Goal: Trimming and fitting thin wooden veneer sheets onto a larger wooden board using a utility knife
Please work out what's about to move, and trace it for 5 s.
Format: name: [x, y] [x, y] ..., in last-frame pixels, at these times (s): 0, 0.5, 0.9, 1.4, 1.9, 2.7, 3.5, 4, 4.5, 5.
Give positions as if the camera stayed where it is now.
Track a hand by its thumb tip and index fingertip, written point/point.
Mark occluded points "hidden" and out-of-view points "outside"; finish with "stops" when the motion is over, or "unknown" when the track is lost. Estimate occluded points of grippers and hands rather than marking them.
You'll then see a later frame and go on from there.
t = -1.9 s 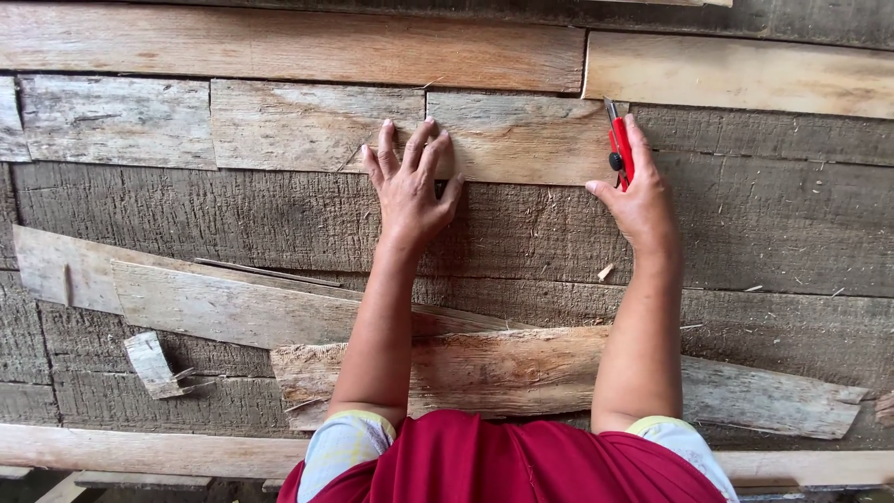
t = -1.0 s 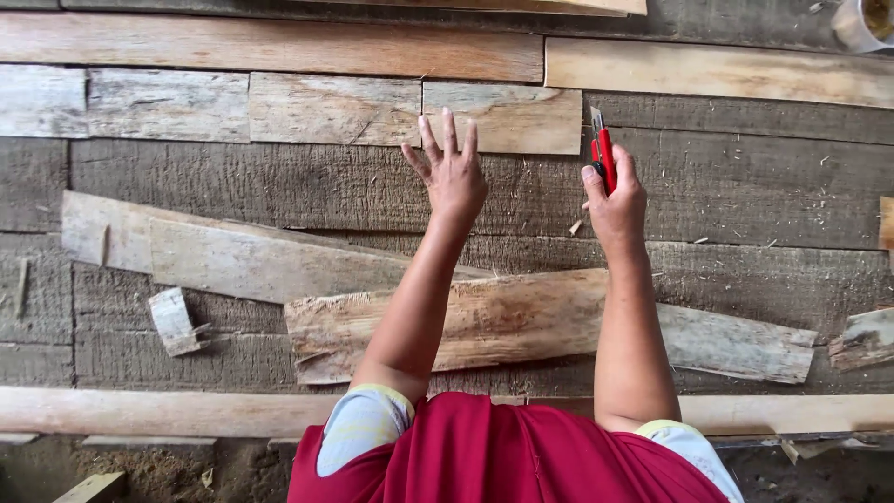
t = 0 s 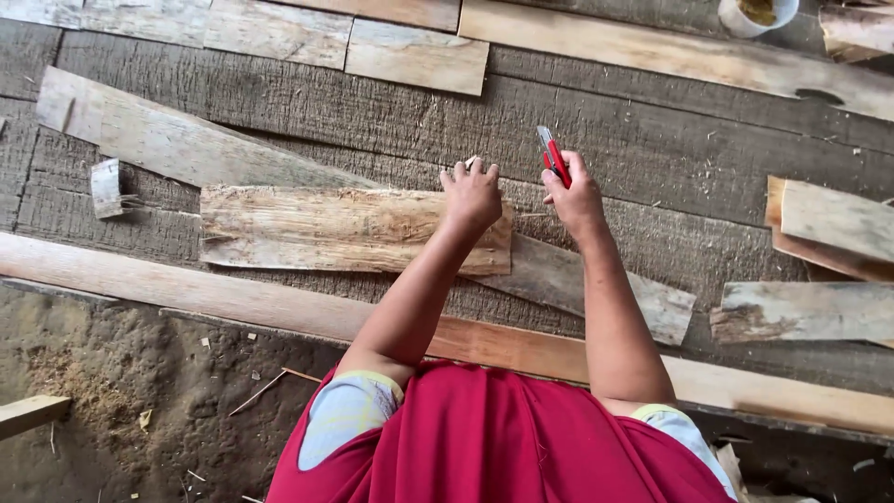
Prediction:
red utility knife: [556, 161] [552, 63] [548, 7] outside outside outside outside outside outside outside
left hand: [497, 195]/[494, 171] [466, 88]/[463, 57] [481, 30]/[481, 3] [464, 21]/outside outside outside outside outside stops
right hand: [544, 171]/[552, 157] [537, 84]/[554, 67] [536, 26]/[552, 4] [548, 14]/outside outside outside outside outside/[574, 2] [526, 0]/outside outside

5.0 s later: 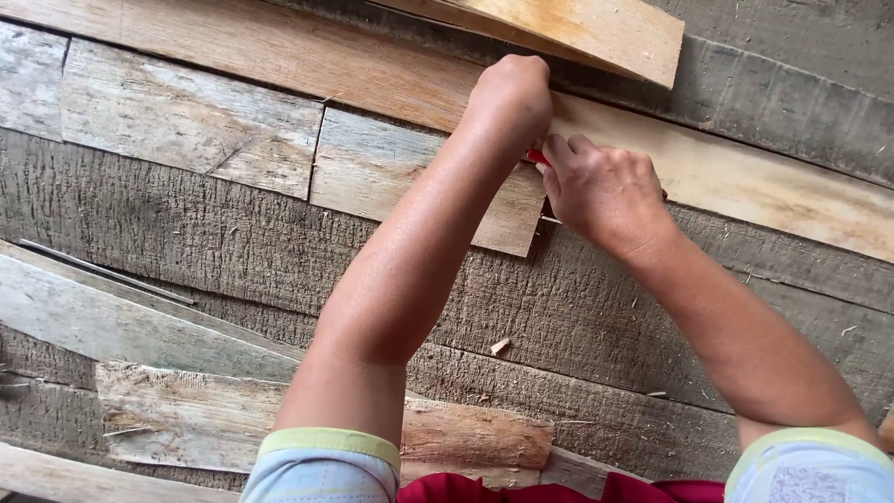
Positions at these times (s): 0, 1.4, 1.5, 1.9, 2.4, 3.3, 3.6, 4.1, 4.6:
red utility knife: [566, 165] [571, 170] [573, 170] [594, 179] [632, 197] [596, 170] [595, 190] [581, 187] [588, 197]
right hand: [558, 163]/[559, 142] [552, 163]/[551, 149] [559, 164]/[560, 151] [577, 177]/[584, 176] [619, 194]/[632, 196] [572, 167]/[597, 160] [589, 166]/[587, 169] [573, 181]/[584, 167] [587, 172]/[602, 184]

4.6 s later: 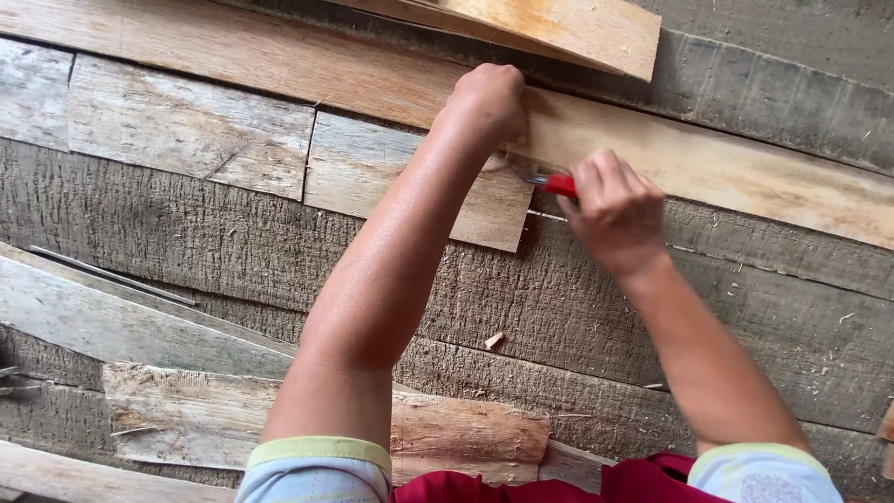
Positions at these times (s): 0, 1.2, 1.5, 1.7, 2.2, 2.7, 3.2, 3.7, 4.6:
red utility knife: [570, 186] [532, 213] [533, 214] [536, 214] [535, 219] [533, 221] [530, 225] [563, 263] [515, 384]
short rectangular veneer piece: [419, 180] [414, 171] [419, 170] [421, 170] [418, 170] [421, 169] [422, 170] [423, 165] [460, 172]
rough-edged tan veneer sheet: [324, 428] [324, 428] [324, 428] [324, 428] [324, 428] [324, 428] [324, 428] [324, 428] [319, 410]
left hand: [513, 144]/[511, 119] [419, 231]/[370, 193] [419, 230]/[371, 191] [420, 228]/[373, 190] [419, 231]/[372, 192] [421, 230]/[374, 191] [421, 235]/[372, 196] [415, 250]/[363, 211] [405, 435]/[391, 380]
right hand: [568, 161]/[582, 172] [496, 241]/[524, 177] [498, 240]/[527, 182] [500, 234]/[527, 182] [505, 232]/[525, 181] [504, 229]/[525, 180] [501, 231]/[521, 184] [535, 276]/[557, 229] [503, 414]/[507, 389]

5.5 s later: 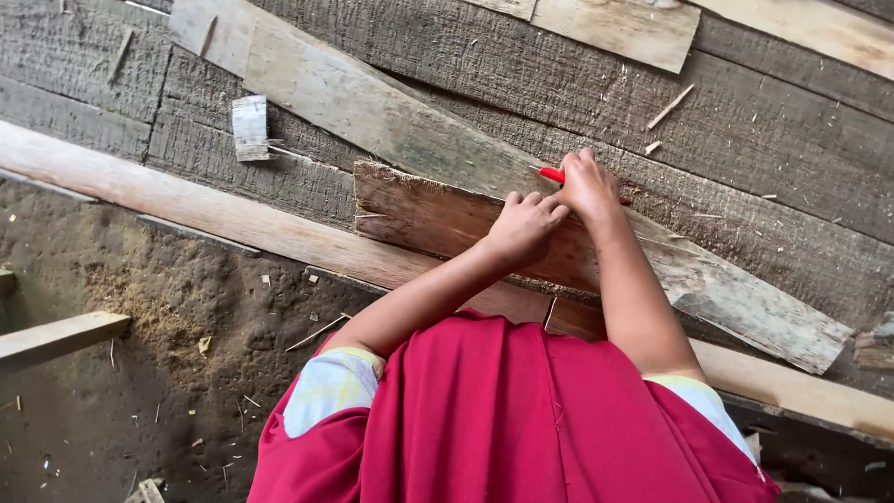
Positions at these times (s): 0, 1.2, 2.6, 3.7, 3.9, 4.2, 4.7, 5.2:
red utility knife: [570, 182] [597, 169] [518, 168] [490, 175] [492, 175] [500, 158] [523, 142] [583, 120]
rough-edged tan veneer sheet: [482, 228] [525, 177] [500, 179] [491, 177] [488, 180] [503, 190] [515, 180] [553, 108]
left hand: [538, 236]/[555, 217] [531, 192]/[536, 140] [477, 205]/[475, 144] [464, 215]/[467, 142] [462, 216]/[465, 143] [461, 196]/[470, 143] [439, 143]/[454, 132] [452, 103]/[467, 91]
right hand: [553, 201]/[565, 176] [590, 178]/[598, 158] [508, 171]/[517, 173] [484, 159]/[500, 153] [481, 166]/[495, 159] [496, 159]/[502, 131] [504, 152]/[522, 152] [578, 101]/[582, 82]

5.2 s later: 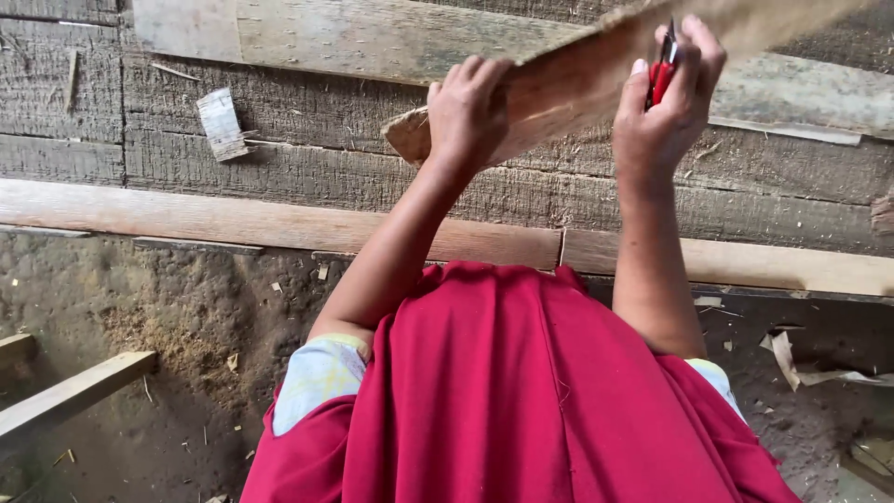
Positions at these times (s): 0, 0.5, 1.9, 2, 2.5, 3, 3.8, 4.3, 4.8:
red utility knife: [662, 77] [572, 147] [590, 108] [598, 111] [593, 117] [567, 131] [574, 100] [634, 175] [643, 185]
rough-edged tan veneer sheet: [615, 63] [348, 55] [433, 132] [431, 140] [433, 119] [406, 120] [436, 115] [774, 61] [831, 169]
left hand: [494, 77]/[510, 60] [464, 119]/[446, 115] [518, 154]/[506, 89] [523, 146]/[507, 99] [522, 160]/[521, 93] [526, 174]/[521, 98] [548, 107]/[563, 83] [530, 125]/[534, 100] [521, 151]/[525, 131]
right hand: [653, 54]/[661, 32] [552, 126]/[572, 109] [582, 104]/[588, 100] [588, 115]/[596, 114] [586, 96]/[591, 96] [565, 110]/[569, 107] [565, 106]/[573, 101] [670, 144]/[662, 149] [679, 176]/[670, 172]

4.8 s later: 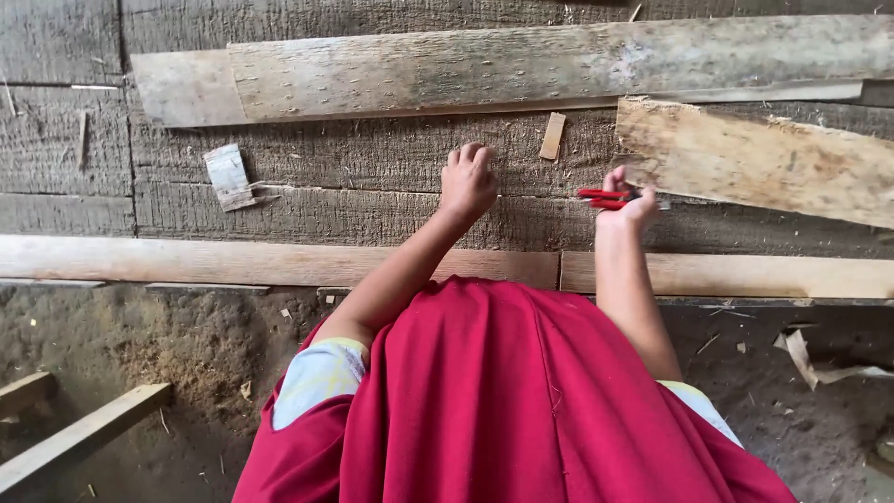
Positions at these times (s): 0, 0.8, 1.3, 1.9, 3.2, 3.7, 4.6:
red utility knife: [615, 197] [524, 129] [577, 147] [527, 135] [424, 162] [342, 184] [274, 125]
rough-edged tan veneer sheet: [775, 161] [791, 260] [791, 260] [791, 260] hidden hidden hidden
long grey speckled veneer strip: [573, 63] [573, 63] [667, 127] [611, 131] [378, 186] [362, 153] [329, 119]
left hand: [491, 174]/[492, 155] [469, 192]/[464, 173] [469, 189]/[464, 166] [457, 188]/[452, 173] [239, 189]/[250, 188] [190, 160]/[216, 166] [200, 147]/[154, 100]
right hand: [647, 185]/[639, 182] [520, 156]/[520, 84] [556, 164]/[549, 79] [499, 121]/[492, 111] [391, 153]/[398, 148] [302, 207]/[285, 121] [267, 154]/[256, 94]

